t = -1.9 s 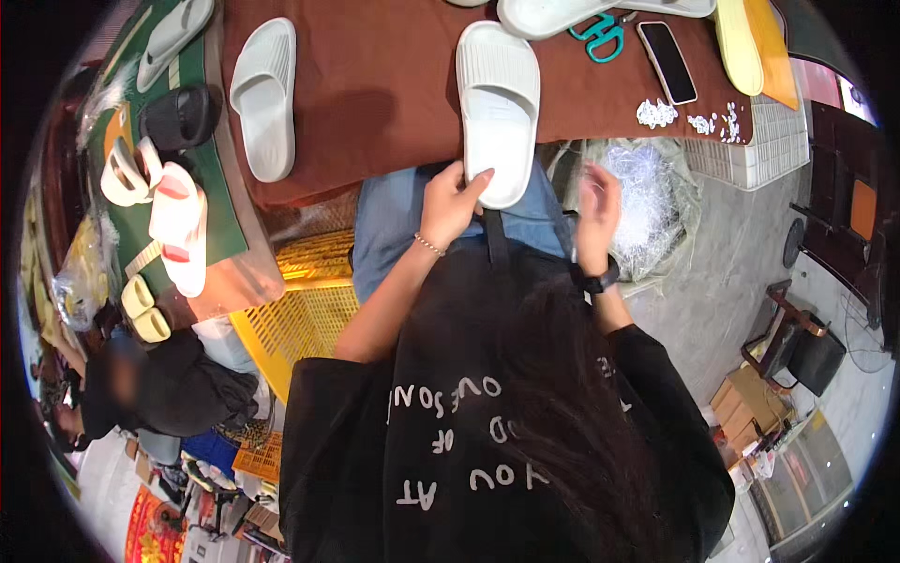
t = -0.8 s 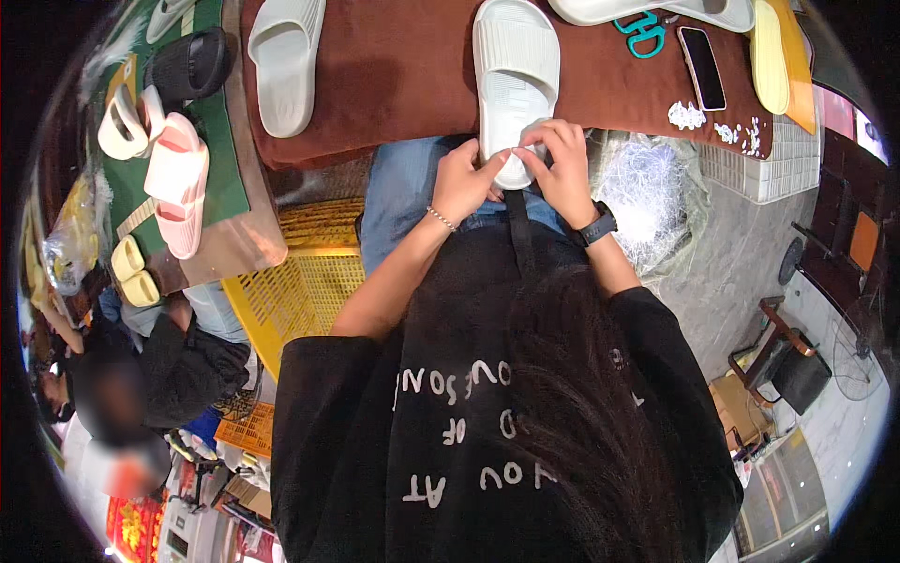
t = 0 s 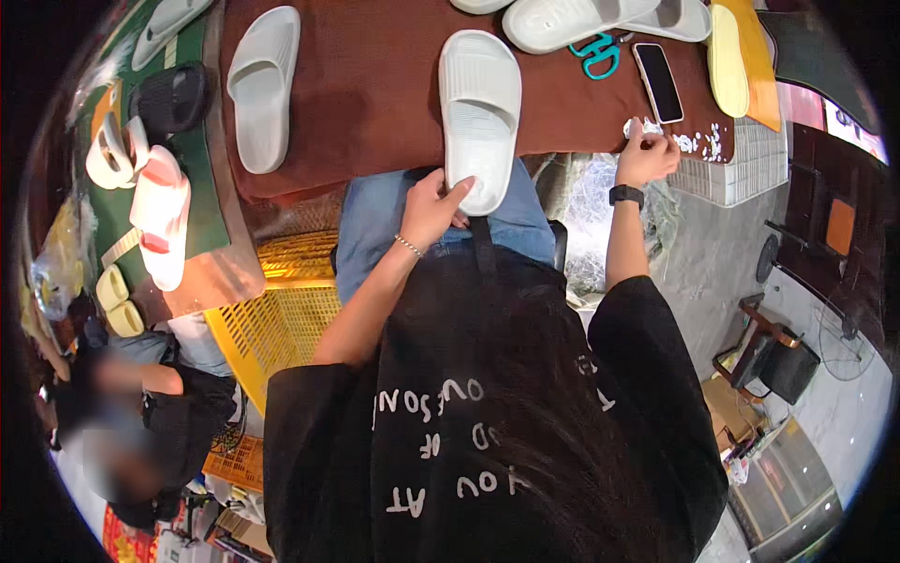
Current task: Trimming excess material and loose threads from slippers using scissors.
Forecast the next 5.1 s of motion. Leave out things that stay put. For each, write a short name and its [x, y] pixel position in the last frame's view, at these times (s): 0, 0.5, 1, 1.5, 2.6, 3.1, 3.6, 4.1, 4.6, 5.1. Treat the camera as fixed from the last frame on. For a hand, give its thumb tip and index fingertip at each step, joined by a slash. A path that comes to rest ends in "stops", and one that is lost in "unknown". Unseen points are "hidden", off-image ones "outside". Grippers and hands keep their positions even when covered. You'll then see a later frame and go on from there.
light grey slipper: [480, 121] [473, 192] [413, 189] [384, 131] [103, 232] stops
light grey slipper: [263, 89] [263, 89] [318, 88] [320, 84] [125, 222] stops
light grey slipper: hidden outside outside outside outside [384, 10] [461, 87] stops
light grey slipper: hidden hidden hidden hidden hidden [177, 34] [296, 93] [284, 115] stops
teal-handled scissors: [599, 55] [599, 55] [599, 55] [599, 55] [599, 55] [599, 55] [599, 55] [614, 94] [464, 209] [521, 113]
left hand: [470, 180]/[467, 183] [407, 200]/[409, 185] [340, 161]/[322, 152] [391, 176]/[392, 174] [327, 171]/[326, 168] [321, 136]/[237, 139] [355, 155]/[324, 128] [423, 117]/[417, 114] [393, 138]/[391, 135] [415, 168]/[414, 173]
right hand: [631, 119]/[647, 140] [557, 143]/[546, 125] [498, 211]/[482, 200] [421, 148]/[414, 149] outside [448, 12]/outside [522, 87]/[536, 61] [603, 102]/[628, 109] [490, 203]/[454, 221] [538, 91]/[508, 100]

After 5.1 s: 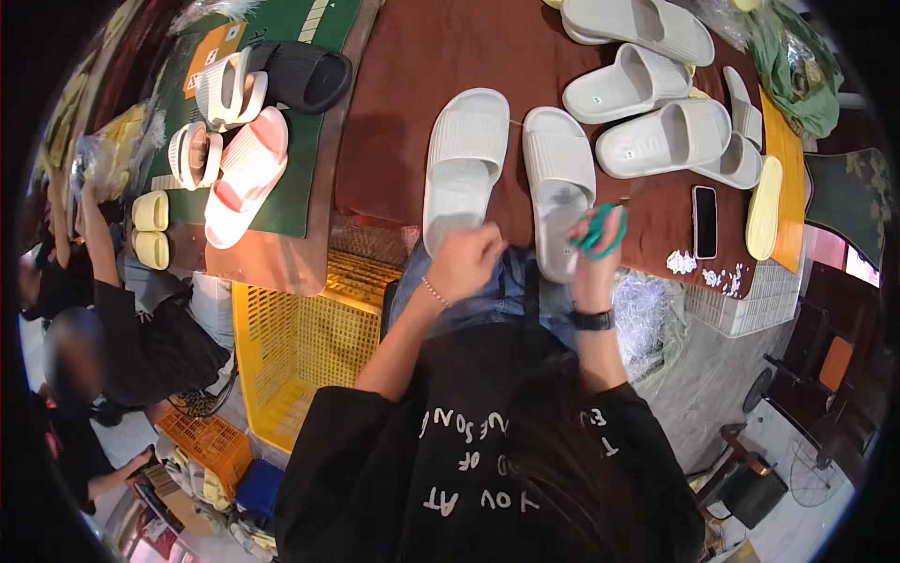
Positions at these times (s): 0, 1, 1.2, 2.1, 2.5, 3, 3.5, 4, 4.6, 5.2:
light grey slipper: [560, 190] [544, 193] [548, 198] [551, 199] [552, 194] [557, 222] [507, 306] [528, 262] [354, 26] [354, 0]
light grey slipper: [464, 169] [464, 169] [464, 169] [464, 169] [464, 169] [464, 169] [464, 169] [491, 154] [325, 44] [337, 23]
teal-handled scissors: [602, 231] [632, 199] [632, 199] [632, 199] [632, 199] [632, 199] [632, 199] [632, 199] [632, 199] [638, 205]
left hand: [500, 243]/[495, 246] [553, 261]/[541, 263] [543, 264]/[535, 266] [540, 266]/[531, 269] [541, 260]/[534, 264] [523, 280]/[511, 280] [447, 260]/[451, 272] [483, 266]/[483, 261] [351, 74]/[367, 77] [538, 104]/[524, 93]
right hand: [613, 212]/[586, 211] [645, 318]/[654, 312] [576, 275]/[584, 260] [553, 260]/[562, 249] [571, 283]/[579, 278] [681, 252]/[697, 266] [587, 283]/[577, 273] [572, 316]/[571, 296] [577, 249]/[582, 220] [620, 211]/[632, 209]

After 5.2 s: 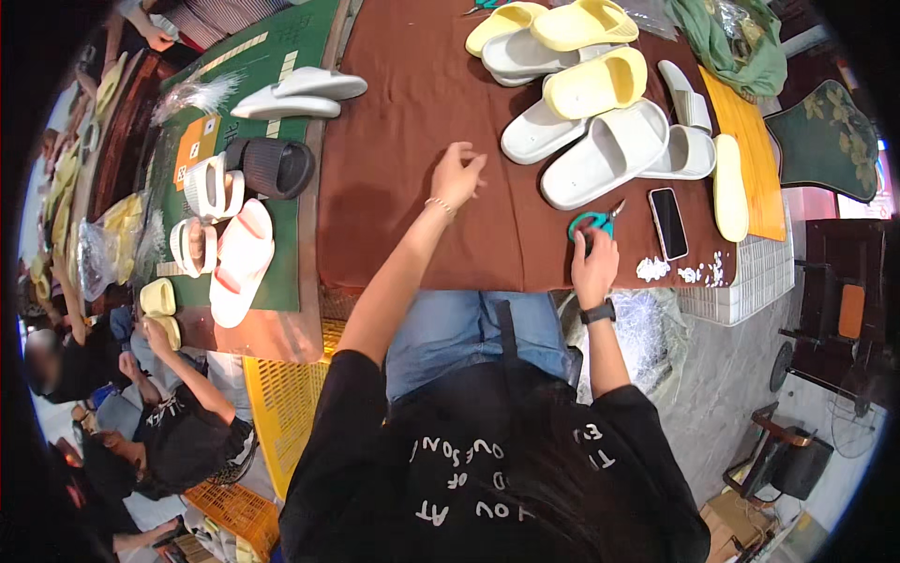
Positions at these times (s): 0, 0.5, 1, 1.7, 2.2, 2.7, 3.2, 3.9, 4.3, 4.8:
light grey slipper: [544, 129] [558, 141] [440, 263] [487, 252] [487, 252] [487, 252] [487, 252] [487, 252] [481, 275] [486, 279]
teal-handled scissors: [595, 227] [620, 261] [550, 312] [466, 322] [603, 243] [629, 196] stops
left hand: [483, 156]/[471, 148] [538, 160]/[533, 166] [446, 333]/[436, 332] [412, 222]/[402, 216] [364, 210]/[369, 205] [529, 326]/[534, 321] [562, 351]/[567, 357] [534, 284]/[540, 289] [496, 315]/[499, 318] [489, 321]/[493, 326]
right hand: [582, 237]/[594, 232] [606, 270]/[630, 267] [554, 313]/[540, 309] [495, 302]/[430, 326] [621, 234]/[590, 221] [562, 301]/[526, 273] [618, 345]/[590, 313] [628, 365]/[639, 369] [575, 319]/[580, 303] [520, 344]/[519, 330]

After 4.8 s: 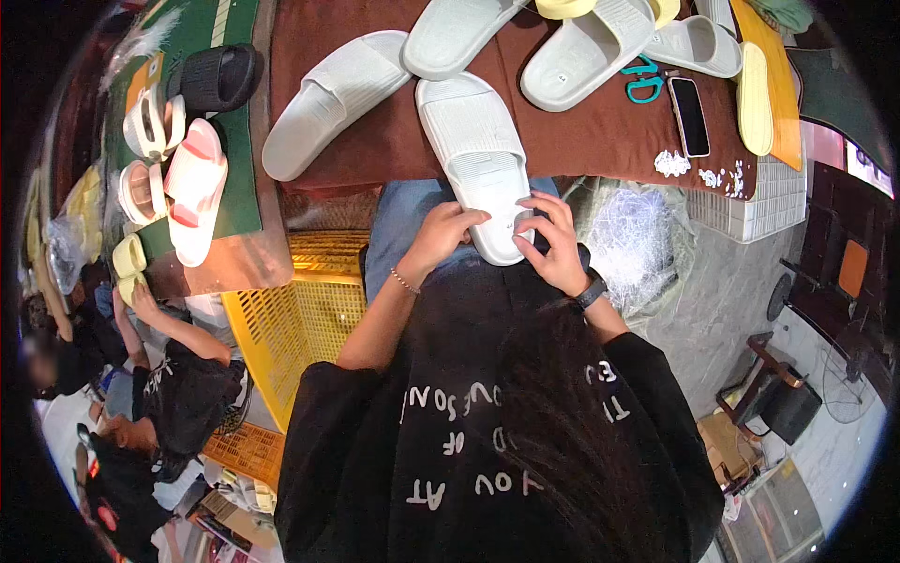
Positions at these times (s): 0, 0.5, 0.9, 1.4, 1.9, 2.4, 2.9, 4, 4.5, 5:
light grey slipper: [477, 166] [478, 166] [479, 166] [480, 168] [482, 168] [480, 169] [483, 173] [507, 169] [388, 136] [366, 155]
left hand: [483, 213]/[488, 219] [485, 213]/[489, 221] [486, 214]/[488, 223] [490, 216]/[487, 229] [493, 216]/[486, 230] [493, 218]/[485, 232] [499, 221]/[492, 236] [487, 233]/[495, 219] [457, 223]/[442, 180] [472, 241]/[455, 202]
right hand: [520, 240]/[519, 223] [516, 235]/[522, 220] [515, 231]/[522, 218] [515, 230]/[524, 218] [520, 237]/[529, 224] [516, 238]/[525, 226] [530, 242]/[534, 225] [567, 218]/[583, 182] [519, 232]/[535, 209] [507, 214]/[531, 206]

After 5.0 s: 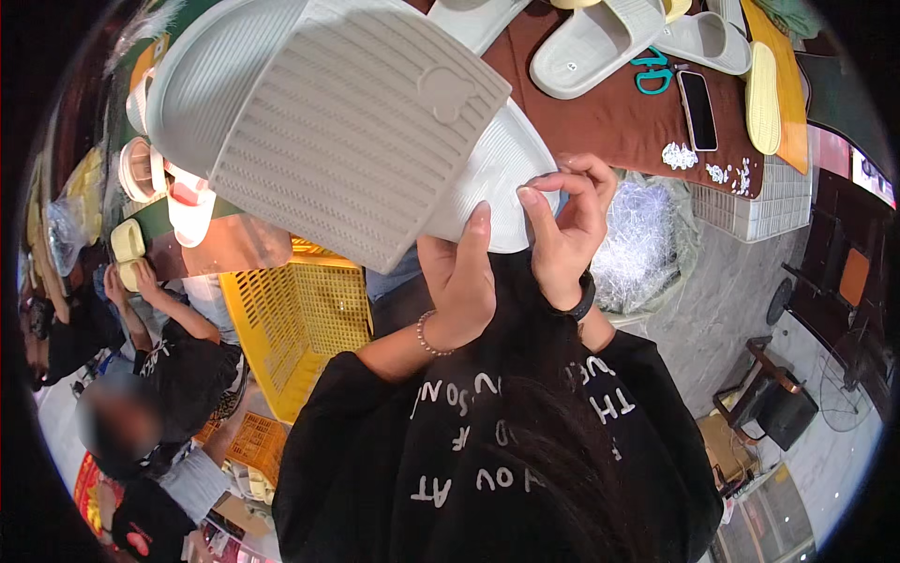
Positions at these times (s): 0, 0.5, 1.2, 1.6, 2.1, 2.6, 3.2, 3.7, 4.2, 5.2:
light grey slipper: [368, 134] [359, 123] [378, 87] [443, 89] [515, 197] [488, 150] [463, 164] [296, 210] [172, 191] [172, 191]
light grey slipper: [339, 83] [339, 83] [339, 83] [339, 83] [339, 83] [354, 103] [380, 88] [282, 234] hidden hidden
yellow slipper: hidden hidden hidden outside outside outside outside outside outside [349, 66]
left hand: [475, 219]/[458, 178] [477, 211]/[464, 177] [471, 171]/[459, 147] [459, 173]/[447, 141] [462, 224]/[480, 201] [318, 135]/[299, 144] [455, 194]/[459, 188] [335, 222]/[336, 205] [214, 171]/[230, 167] [355, 143]/[366, 146]
right hand: [511, 194]/[536, 186] [509, 199]/[534, 187] [580, 192]/[578, 183] [674, 155]/[680, 161] [640, 164]/[630, 144] [581, 188]/[573, 170] [545, 228]/[539, 231] [452, 177]/[425, 176] [591, 127]/[578, 122] [633, 78]/[656, 93]

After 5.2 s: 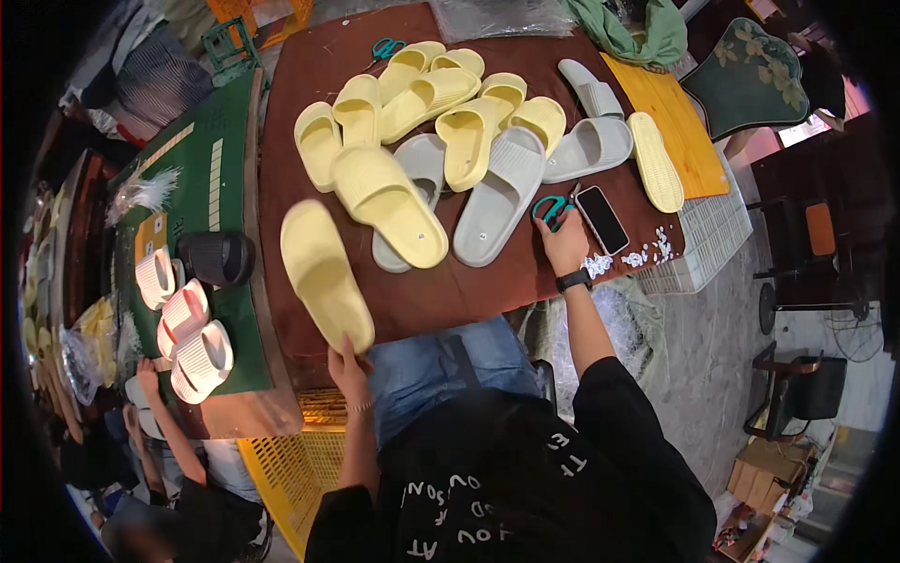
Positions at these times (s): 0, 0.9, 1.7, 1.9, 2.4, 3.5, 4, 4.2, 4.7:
teal-handled scissors: [555, 208] [562, 231] [416, 348] [365, 332] [486, 245] [517, 225] stops
yellow slipper: [326, 274] [300, 324] stops
yellow slipper: [390, 204] [352, 241] [339, 251] [339, 251] [339, 251] [339, 251] [394, 285] [418, 325] [424, 330]
left hand: [343, 332]/[351, 333] [361, 272]/[341, 244] [308, 280]/[308, 279] [302, 291]/[302, 289] [323, 313]/[325, 314] [359, 274]/[352, 278] [383, 305]/[365, 288] [411, 337]/[392, 318] [416, 344]/[397, 325]
right hand: [542, 216]/[565, 220] [540, 220]/[558, 221] [429, 329]/[405, 330] [372, 309]/[355, 328] [496, 225]/[486, 227] [584, 302]/[579, 303] [510, 328]/[512, 308] [445, 374]/[437, 359] [436, 384]/[436, 372]

